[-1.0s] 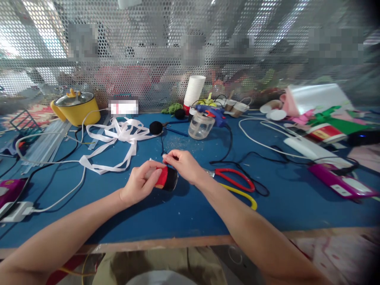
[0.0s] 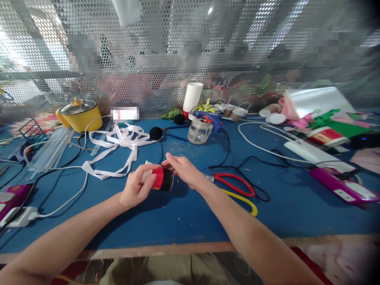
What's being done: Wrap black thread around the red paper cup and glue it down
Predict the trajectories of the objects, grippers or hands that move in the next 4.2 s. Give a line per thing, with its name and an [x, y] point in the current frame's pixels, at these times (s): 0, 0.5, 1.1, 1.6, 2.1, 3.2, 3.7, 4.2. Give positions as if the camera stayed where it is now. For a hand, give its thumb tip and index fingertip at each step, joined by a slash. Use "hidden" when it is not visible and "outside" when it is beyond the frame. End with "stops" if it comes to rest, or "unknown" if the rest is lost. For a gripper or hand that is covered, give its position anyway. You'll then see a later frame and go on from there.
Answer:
red paper cup wrapped with black thread: [161, 178] [160, 178] [159, 180] [162, 187] [165, 214] [159, 172] [158, 172] [156, 169]
blue hot glue gun: [213, 120] [213, 120] [213, 120] [213, 120] [213, 120] [213, 120] [213, 117] [191, 145]
ball of black thread: [156, 133] [156, 133] [151, 116] [154, 123] stops
left hand: [153, 175]/[157, 167] [157, 165]/[159, 161] [159, 166]/[161, 167] [165, 173]/[165, 174] [174, 197]/[175, 199] [154, 164]/[154, 166] [157, 160]/[154, 164] [154, 161]/[152, 162]
right hand: [164, 153]/[162, 170] [161, 159]/[163, 168] [154, 130]/[154, 128] [160, 146]/[159, 148] [158, 146]/[156, 148] [220, 111]/[224, 114] [208, 117]/[210, 121] [186, 155]/[187, 161]

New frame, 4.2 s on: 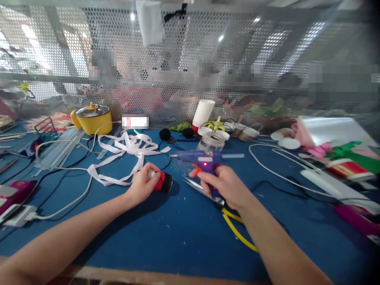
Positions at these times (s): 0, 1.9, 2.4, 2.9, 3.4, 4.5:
blue hot glue gun: [205, 162] [192, 186] [193, 186] [194, 182] [192, 178] [191, 188]
right hand: [197, 172]/[197, 179] [189, 193]/[187, 195] [189, 192]/[202, 208] [189, 190]/[204, 206] [187, 187]/[201, 202] [188, 196]/[201, 211]

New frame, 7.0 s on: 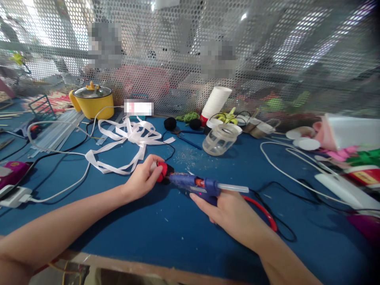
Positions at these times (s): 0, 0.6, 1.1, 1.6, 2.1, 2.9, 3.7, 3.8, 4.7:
red paper cup wrapped with black thread: [163, 172] [163, 172] [164, 172] [164, 173] [169, 183] [169, 183] [169, 184] [169, 184] [167, 180]
blue hot glue gun: hidden [235, 144] [237, 131] stops
left hand: [161, 167]/[162, 163] [160, 169]/[162, 160] [161, 170]/[163, 160] [161, 170]/[162, 158] [165, 187]/[174, 168] [165, 179]/[167, 159] [165, 179]/[168, 162] [165, 180]/[167, 162] [162, 177]/[162, 160]

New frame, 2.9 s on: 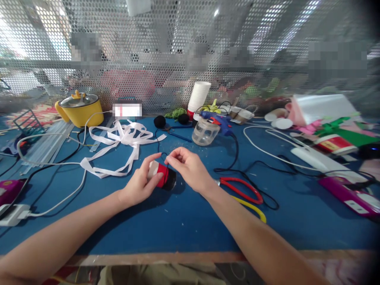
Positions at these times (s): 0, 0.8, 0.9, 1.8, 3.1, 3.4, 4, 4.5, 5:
red paper cup wrapped with black thread: [164, 177] [165, 178] [164, 178] [162, 174] [153, 164] [153, 165] [152, 169] [158, 171] [160, 161]
left hand: [161, 174]/[160, 155] [160, 173]/[161, 157] [160, 174]/[160, 158] [157, 172]/[155, 156] [148, 154]/[148, 146] [150, 152]/[152, 151] [153, 158]/[152, 163] [157, 163]/[155, 167] [160, 155]/[157, 157]
right hand: [166, 157]/[168, 160] [168, 157]/[167, 155] [168, 158]/[167, 157] [170, 155]/[167, 155] [158, 166]/[159, 158] [160, 175]/[157, 158] [175, 153]/[176, 148] [220, 121]/[220, 130] [208, 136]/[208, 138]

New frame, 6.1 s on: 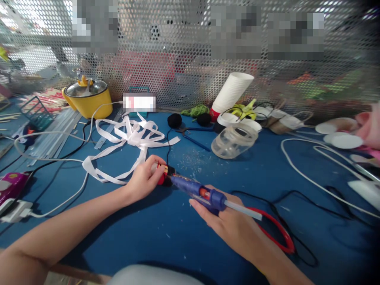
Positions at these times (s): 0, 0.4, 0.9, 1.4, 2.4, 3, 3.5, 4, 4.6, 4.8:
blue hot glue gun: [201, 193] [200, 196] [202, 192] [203, 191] [204, 189] [203, 186] [203, 184] [203, 184] [202, 191] [201, 194]
left hand: [164, 167]/[164, 166] [163, 167]/[164, 166] [164, 169]/[165, 167] [165, 170]/[166, 167] [164, 172]/[165, 167] [164, 173]/[166, 167] [164, 175]/[167, 168] [165, 175]/[167, 168] [165, 168]/[165, 163] [164, 167]/[165, 162]

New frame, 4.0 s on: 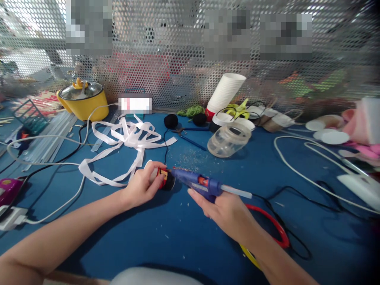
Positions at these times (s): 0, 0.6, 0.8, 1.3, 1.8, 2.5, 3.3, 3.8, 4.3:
blue hot glue gun: [199, 183] [199, 190] [197, 193] [196, 194] [200, 187] [199, 180] [231, 171] [260, 133] [259, 137]
left hand: [162, 175]/[165, 168] [162, 169]/[162, 163] [162, 167]/[162, 162] [161, 167]/[162, 162] [162, 173]/[163, 166] [161, 177]/[165, 169] [160, 168]/[160, 160] [161, 169]/[160, 160] [164, 172]/[163, 160]
right hand: [192, 190]/[194, 198] [195, 194]/[189, 199] [193, 197]/[191, 195] [192, 199]/[192, 200] [195, 192]/[191, 197] [189, 186]/[191, 195] [211, 174]/[215, 179] [241, 126]/[243, 137] [225, 147]/[221, 157]

